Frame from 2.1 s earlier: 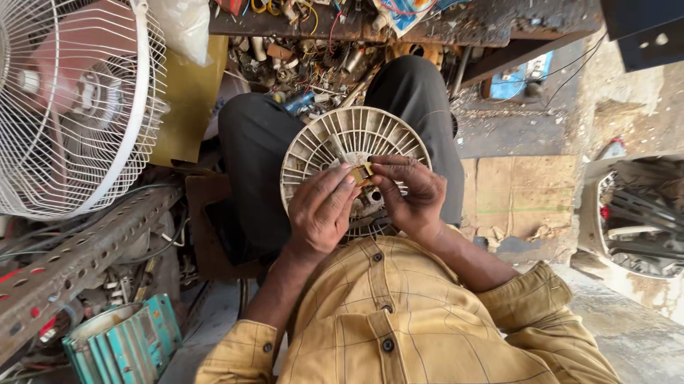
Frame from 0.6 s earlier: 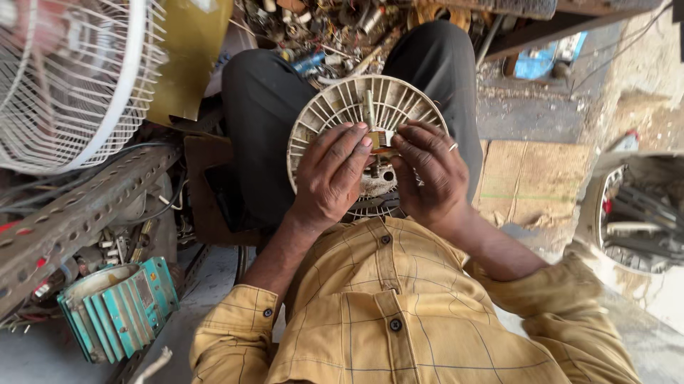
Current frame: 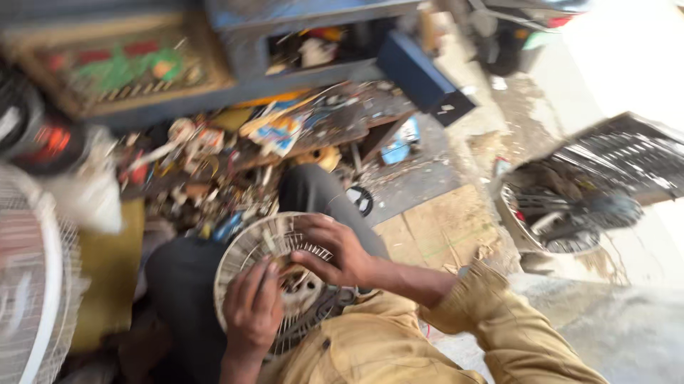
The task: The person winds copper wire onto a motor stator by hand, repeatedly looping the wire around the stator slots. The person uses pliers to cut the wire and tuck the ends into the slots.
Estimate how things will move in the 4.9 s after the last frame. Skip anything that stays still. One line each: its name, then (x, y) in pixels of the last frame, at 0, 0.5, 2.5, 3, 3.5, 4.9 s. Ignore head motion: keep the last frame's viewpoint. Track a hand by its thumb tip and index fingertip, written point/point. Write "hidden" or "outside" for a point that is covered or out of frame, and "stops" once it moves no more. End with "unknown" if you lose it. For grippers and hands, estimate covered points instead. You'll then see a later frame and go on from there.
motor stator with shaft and yellow insulation: (280, 267) (302, 320) hidden hidden hidden (288, 377)
thin copper wire: hidden hidden hidden hidden (335, 292) (275, 315)
left hand: (277, 280)/(273, 267) (294, 328)/(284, 319) unknown
right hand: (293, 259)/(293, 242) (288, 310)/(273, 310) unknown

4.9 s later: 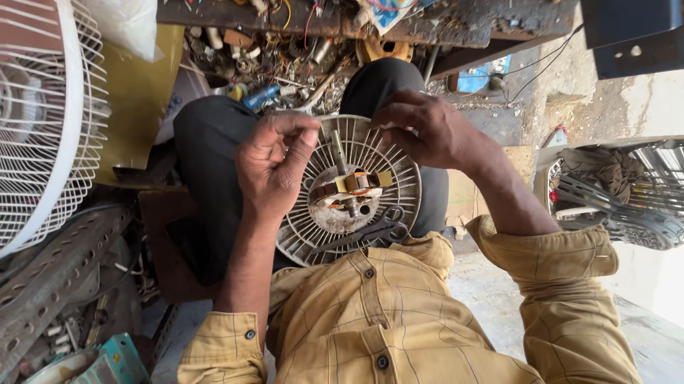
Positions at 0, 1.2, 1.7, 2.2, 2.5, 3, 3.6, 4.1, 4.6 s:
thin copper wire: (351, 124) (360, 167) (371, 141) (355, 170) (378, 154) (360, 145) (350, 163) (359, 164) (367, 165)
left hand: (309, 136)/(309, 128) (362, 154)/(350, 147) (356, 172)/(340, 172) (359, 223)/(355, 215) (382, 159)/(369, 149) (345, 175)/(332, 178) (345, 205)/(338, 201) (369, 214)/(369, 196) (369, 146)/(364, 138)
right hand: (382, 136)/(374, 129) (411, 243)/(400, 243) (386, 113)/(392, 108) (363, 160)/(365, 156) (403, 163)/(398, 159) (382, 126)/(380, 120) (366, 141)/(363, 135) (382, 222)/(380, 221) (395, 200)/(382, 199)

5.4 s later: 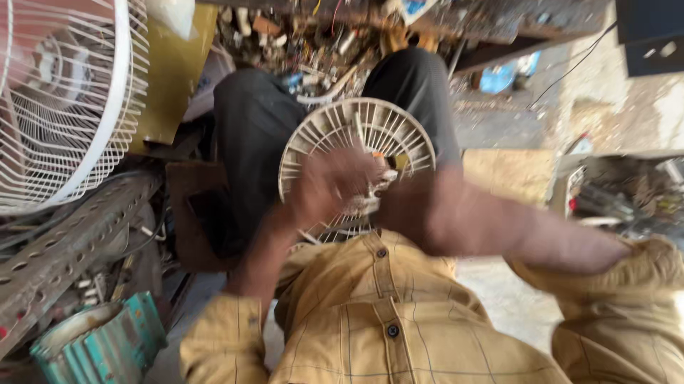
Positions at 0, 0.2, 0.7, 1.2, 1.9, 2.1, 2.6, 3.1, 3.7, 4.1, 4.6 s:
thin copper wire: (369, 146) (367, 145) (374, 151) (381, 157) (380, 159) (370, 168) (375, 166) (390, 142) (395, 132) (369, 140) (369, 149)
left hand: (385, 183)/(383, 165) (361, 195)/(354, 190) (369, 196)/(370, 187) (386, 131)/(376, 124) (385, 133)/(378, 124) (363, 204)/(367, 197) (383, 150)/(368, 138) (395, 131)/(384, 125) (391, 132)/(379, 122) (359, 180)/(356, 176) (373, 179)/(370, 169)
right hand: (388, 198)/(394, 202) (383, 128)/(379, 124) (393, 188)/(385, 189) (403, 205)/(402, 206) (411, 197)/(411, 194) (385, 159)/(383, 154) (415, 220)/(413, 211) (411, 157)/(401, 152) (416, 143)/(404, 138) (381, 123)/(383, 121) (391, 196)/(397, 198)

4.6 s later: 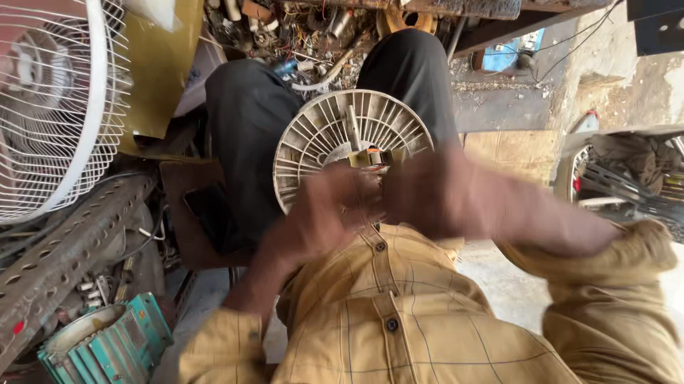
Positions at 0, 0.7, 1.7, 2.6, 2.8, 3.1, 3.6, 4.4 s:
thin copper wire: (363, 148) (362, 161) (377, 142) (366, 170) (381, 109) (368, 155) (376, 139) hidden
left hand: (368, 180)/(364, 170) (360, 199)/(362, 196) (384, 132)/(378, 126) (362, 192)/(365, 189) (362, 139)/(350, 140) (360, 130)/(357, 124) (387, 128)/(371, 119) (364, 182)/(365, 173)
right hand: (386, 198)/(393, 200) (374, 152)/(372, 148) (413, 169)/(407, 169) (375, 151)/(374, 152) (396, 99)/(398, 94) (398, 206)/(406, 204) (415, 163)/(416, 155) (387, 192)/(392, 198)

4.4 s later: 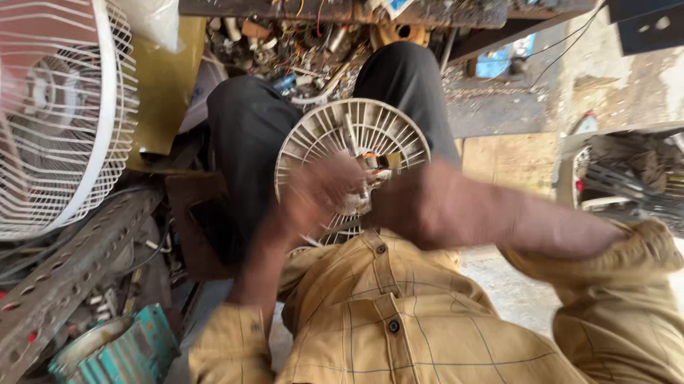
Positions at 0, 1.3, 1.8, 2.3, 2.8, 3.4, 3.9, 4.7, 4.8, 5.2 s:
thin copper wire: hidden (363, 171) (384, 116) (436, 104) (365, 119) (361, 143) (356, 149) (365, 154) (366, 155) (381, 149)
left hand: (363, 193)/(364, 184) (371, 156)/(363, 144) (381, 133)/(367, 123) (397, 116)/(400, 113) (368, 195)/(361, 192) (360, 175)/(356, 163) (341, 156)/(337, 139) (381, 184)/(377, 170) (370, 196)/(368, 185) (386, 124)/(378, 120)
right hand: (386, 202)/(391, 208) (382, 197)/(372, 199) (402, 113)/(406, 111) (456, 102)/(463, 109) (359, 44)/(364, 36) (369, 145)/(357, 140) (379, 142)/(367, 141) (388, 185)/(384, 186) (376, 144)/(373, 142) (406, 157)/(405, 158)

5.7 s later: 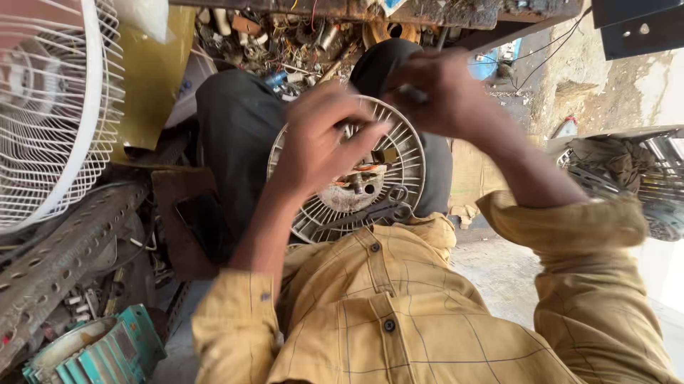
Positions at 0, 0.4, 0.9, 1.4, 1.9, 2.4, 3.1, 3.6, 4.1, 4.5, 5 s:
motor stator with shaft and yellow insulation: (362, 166) (362, 166) (362, 166) (362, 166) (362, 166) (362, 166) (351, 157) (350, 154) (351, 154) (353, 150) (341, 150)
thin copper wire: (383, 109) (362, 174) (361, 159) (370, 149) (365, 124) (359, 119) (418, 122) (416, 124) (416, 124) (420, 123) (426, 122)
grey-handled scissors: (376, 212) (376, 212) (376, 212) (376, 212) (376, 212) (375, 207) (282, 214) (345, 236) (354, 218) (369, 206) (361, 212)
left hand: (372, 129)/(362, 124) (356, 196)/(355, 177) (364, 151)/(360, 142) (372, 131)/(360, 123) (336, 189)/(327, 188) (335, 209)/(335, 206) (315, 214)/(308, 200) (359, 198)/(350, 199) (363, 190)/(353, 183) (362, 180)/(350, 179) (346, 197)/(338, 194)
right hand: (389, 108)/(393, 106) (374, 150)/(370, 151) (394, 203)/(391, 202) (411, 154)/(406, 152) (375, 89)/(373, 88) (392, 93)/(366, 86) (348, 174)/(345, 140) (348, 171)/(345, 138) (351, 169)/(345, 135) (345, 173)/(337, 137) (332, 167)/(327, 135)

